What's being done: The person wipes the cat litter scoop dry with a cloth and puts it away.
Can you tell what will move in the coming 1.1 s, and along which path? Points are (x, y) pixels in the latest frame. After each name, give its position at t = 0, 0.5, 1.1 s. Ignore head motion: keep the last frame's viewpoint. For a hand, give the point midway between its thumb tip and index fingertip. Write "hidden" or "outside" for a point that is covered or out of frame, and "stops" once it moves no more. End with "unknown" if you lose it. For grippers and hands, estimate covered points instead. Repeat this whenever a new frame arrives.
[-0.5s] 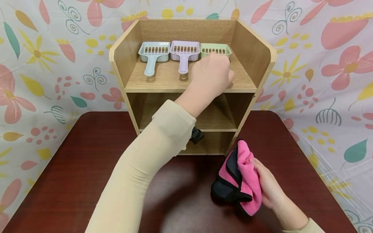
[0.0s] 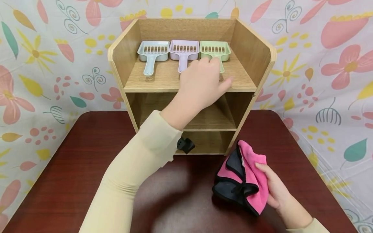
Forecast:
pink and black cloth: hidden (250, 177) (264, 179)
left hand: (228, 77) (209, 104) (178, 144)

